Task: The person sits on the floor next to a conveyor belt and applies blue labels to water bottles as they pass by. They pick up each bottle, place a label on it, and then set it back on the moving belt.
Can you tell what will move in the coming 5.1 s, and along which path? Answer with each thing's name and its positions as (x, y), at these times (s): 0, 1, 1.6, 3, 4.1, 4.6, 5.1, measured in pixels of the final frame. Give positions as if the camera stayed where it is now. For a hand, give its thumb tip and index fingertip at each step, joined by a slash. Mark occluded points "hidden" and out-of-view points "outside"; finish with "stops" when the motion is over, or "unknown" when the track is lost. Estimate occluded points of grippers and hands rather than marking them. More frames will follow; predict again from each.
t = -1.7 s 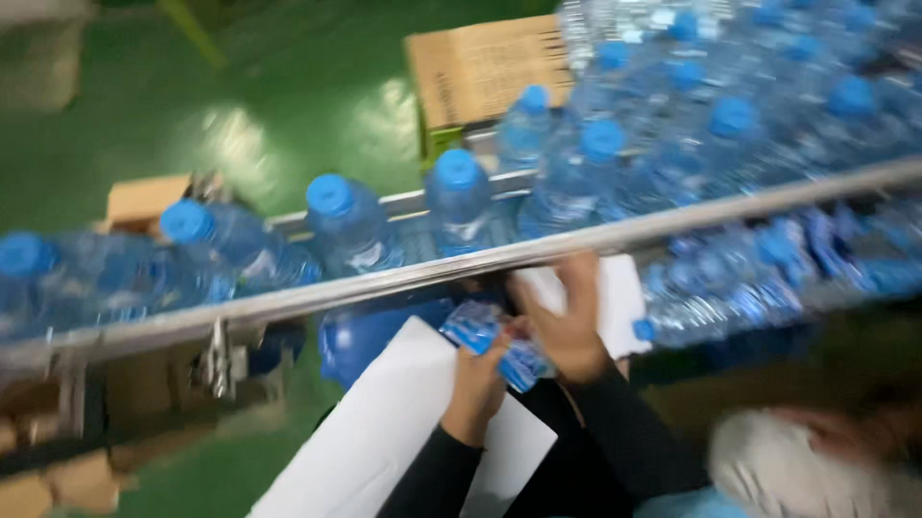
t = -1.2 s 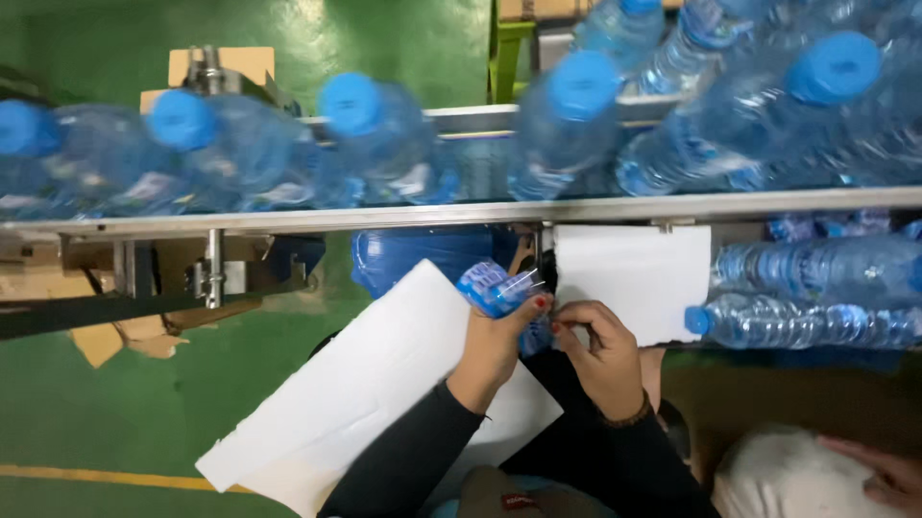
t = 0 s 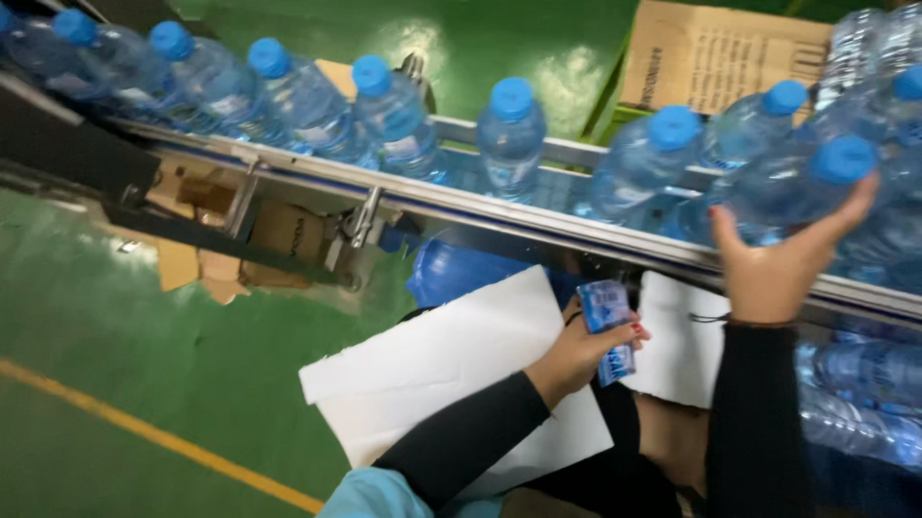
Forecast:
stack of blue labels: (609, 331) (604, 325) (615, 322) (620, 335) (658, 386) (639, 366) (632, 361)
left hand: (635, 331)/(636, 329) (636, 328)/(634, 323) (642, 328)/(644, 319) (646, 343)/(642, 341) (660, 401)/(660, 395) (662, 385)/(656, 384) (642, 372)/(642, 367)
right hand: (721, 213)/(880, 185) (832, 234)/(834, 230) (624, 158)/(686, 148) outside (686, 408)/(693, 399) (652, 407)/(670, 398) (652, 405)/(661, 398)

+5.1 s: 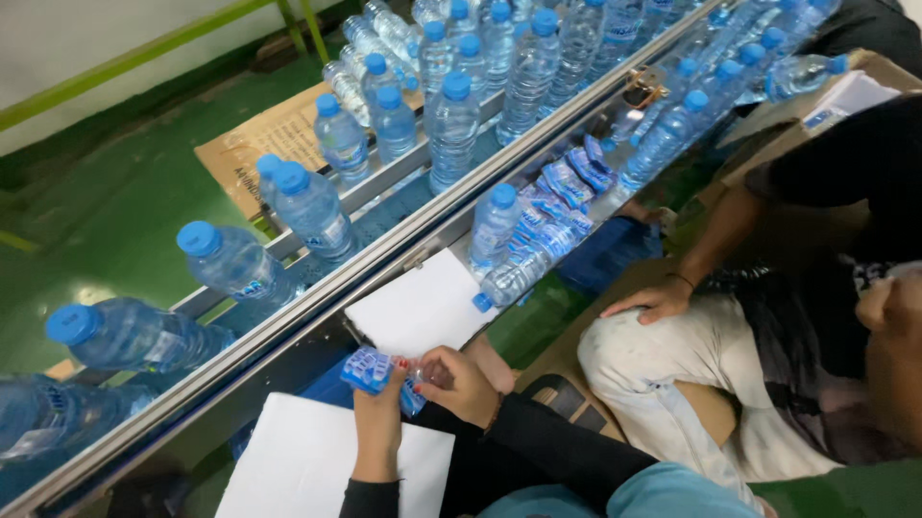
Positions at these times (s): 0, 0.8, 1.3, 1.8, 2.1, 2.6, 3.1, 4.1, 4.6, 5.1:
stack of blue labels: (386, 378) (371, 379) (365, 379) (353, 359) (418, 333) (431, 327) (298, 397) (234, 430) (240, 423) (222, 438)
water bottle with blue cap: hidden hidden (301, 225) (363, 338) (430, 313) (420, 305) (401, 353) stops
blue label sleeve: (422, 374) (400, 120) (330, 199) (393, 330) (498, 291) (491, 364) (354, 259) hidden hidden hidden
blue label sleeve: hidden hidden hidden hidden hidden hidden hidden (266, 404) (100, 320) (65, 390)
left hand: (404, 375)/(403, 371) (379, 366)/(386, 355) (379, 367)/(380, 361) (396, 352)/(333, 323) (422, 357)/(408, 322) (441, 348)/(415, 306) (298, 390)/(304, 360) (239, 402)/(241, 396) (227, 417)/(235, 393) (237, 409)/(227, 402)
right hand: (417, 391)/(419, 379) (411, 152)/(426, 161) (320, 225)/(335, 169) (404, 372)/(405, 304) (514, 300)/(508, 284) (509, 361)/(507, 353) (393, 244)/(394, 263) (264, 417)/(271, 406) (124, 339)/(144, 306) (81, 428)/(65, 333)

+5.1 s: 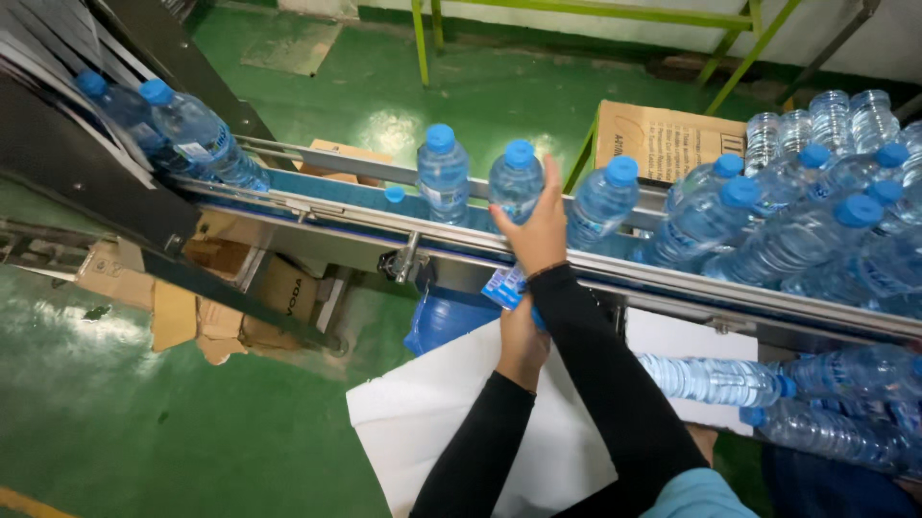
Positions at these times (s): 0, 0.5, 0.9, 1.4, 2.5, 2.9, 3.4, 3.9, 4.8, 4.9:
stack of blue labels: (511, 292) (550, 313) (556, 314) (560, 315) (570, 315) (571, 319) (585, 327) (582, 327) (592, 333) (590, 334)
blue label sleeve: hidden (588, 328) (771, 183) (621, 211) hidden hidden hidden hidden hidden hidden
blue label sleeve: hidden hidden hidden hidden hidden hidden (657, 319) (714, 191) hidden hidden
blue label sleeve: hidden hidden hidden hidden hidden hidden hidden hidden (645, 351) (732, 329)
left hand: (538, 286)/(532, 275) (573, 302)/(567, 296) (567, 303)/(573, 298) (569, 305)/(577, 300) (577, 317)/(590, 304) (592, 317)/(588, 312) (617, 323)/(609, 321) (602, 321)/(601, 320) (619, 333)/(616, 327) (610, 328)/(614, 326)
right hand: (495, 215)/(554, 161) (575, 333)/(584, 322) (749, 211)/(751, 231) (593, 233)/(680, 192) (779, 229)/(850, 212) (650, 320)/(691, 296) (696, 330)/(692, 331) (708, 195)/(738, 184) (673, 364)/(671, 364) (759, 345)/(753, 353)

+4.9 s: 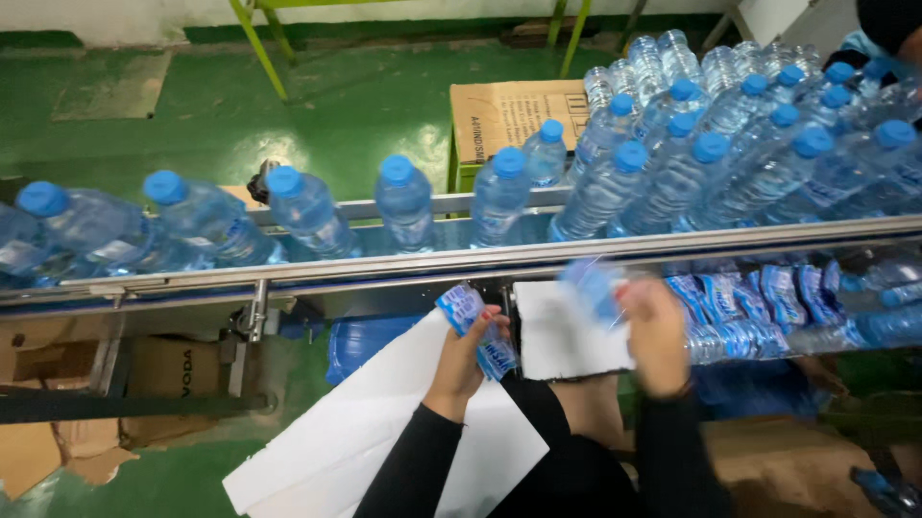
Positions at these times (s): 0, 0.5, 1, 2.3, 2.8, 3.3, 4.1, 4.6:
stack of blue labels: (477, 331) (475, 328) (470, 333) (453, 326) (443, 322) (430, 313) (453, 328) (465, 328)
blue label sleeve: (594, 291) (550, 190) hidden hidden hidden hidden hidden hidden
blue label sleeve: hidden hidden hidden hidden (494, 248) (387, 216) hidden hidden
blue label sleeve: hidden hidden hidden hidden hidden hidden (483, 339) (531, 181)
left hand: (492, 320)/(498, 316) (487, 323)/(495, 315) (485, 325)/(480, 321) (470, 310)/(467, 306) (442, 310)/(456, 298) (451, 306)/(452, 297) (476, 314)/(473, 314) (475, 322)/(481, 305)
right hand: (617, 299)/(615, 308) (524, 217)/(589, 167) (487, 362)/(502, 345) (432, 286)/(477, 219) (521, 243)/(518, 255) (377, 245)/(418, 183) (493, 343)/(496, 335) (521, 203)/(552, 188)

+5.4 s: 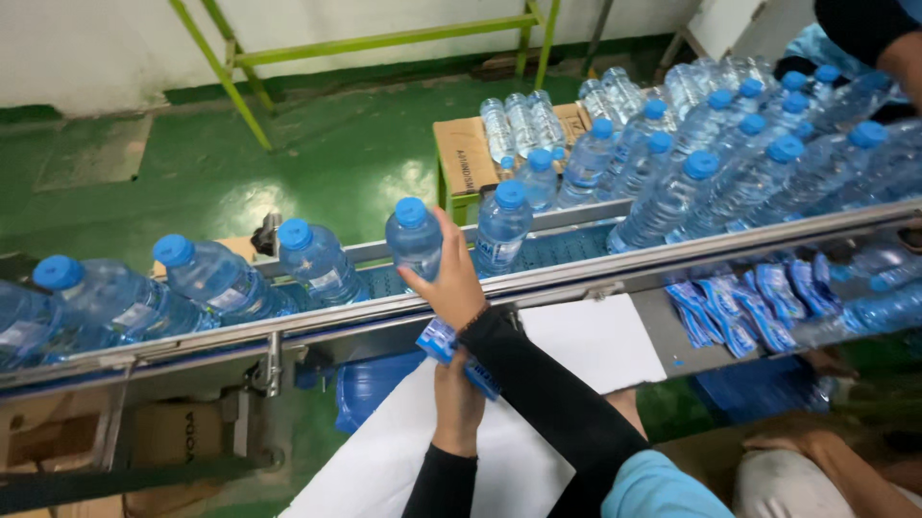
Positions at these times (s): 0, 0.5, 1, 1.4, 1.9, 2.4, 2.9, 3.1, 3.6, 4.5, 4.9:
stack of blue labels: (455, 355) (470, 360) (476, 353) (473, 352) (477, 351) (470, 356) (477, 352) (471, 353) (466, 353) (467, 353) (477, 352)
blue label sleeve: hidden (495, 370) (571, 212) hidden hidden hidden hidden hidden hidden hidden hidden
blue label sleeve: hidden hidden hidden hidden hidden hidden (553, 191) (508, 227) hidden hidden hidden
blue label sleeve: hidden hidden hidden hidden hidden hidden hidden hidden hidden (494, 358) (638, 172)
left hand: (472, 356)/(474, 339) (486, 342)/(483, 344) (484, 343)/(483, 331) (488, 339)/(484, 329) (484, 342)/(488, 329) (486, 336)/(482, 338) (479, 341)/(483, 331) (477, 337)/(479, 333) (473, 340)/(475, 330) (486, 338)/(484, 338) (487, 353)/(492, 332)
right hand: (402, 279)/(441, 218) (511, 372)/(511, 366) (566, 212)/(595, 203) (518, 320)/(538, 297) (609, 210)/(615, 222) (497, 326)/(522, 304) (565, 212)/(576, 219) (490, 254)/(539, 200) (520, 339)/(515, 337) (503, 365)/(504, 349) (634, 208)/(640, 224)

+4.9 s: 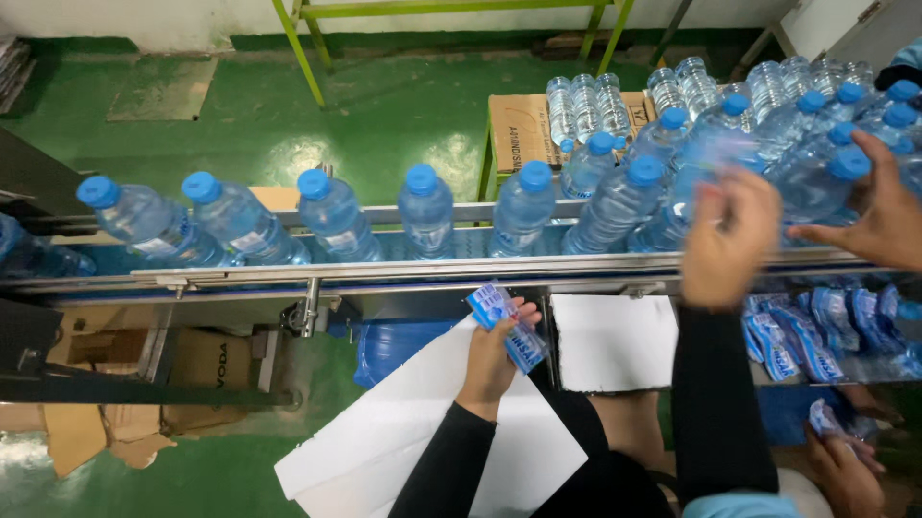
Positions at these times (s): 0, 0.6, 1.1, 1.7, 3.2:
water bottle with blue cap: hidden (616, 223) (777, 316) (765, 330) (765, 330)
blue label sleeve: (709, 161) (630, 226) (782, 313) (873, 191) hidden
left hand: (516, 328)/(524, 309) (504, 323)/(508, 316) (505, 333)/(508, 325) stops
right hand: (698, 199)/(701, 217) (583, 248)/(660, 205) (750, 313)/(823, 311) (837, 199)/outside (658, 244)/(761, 221)

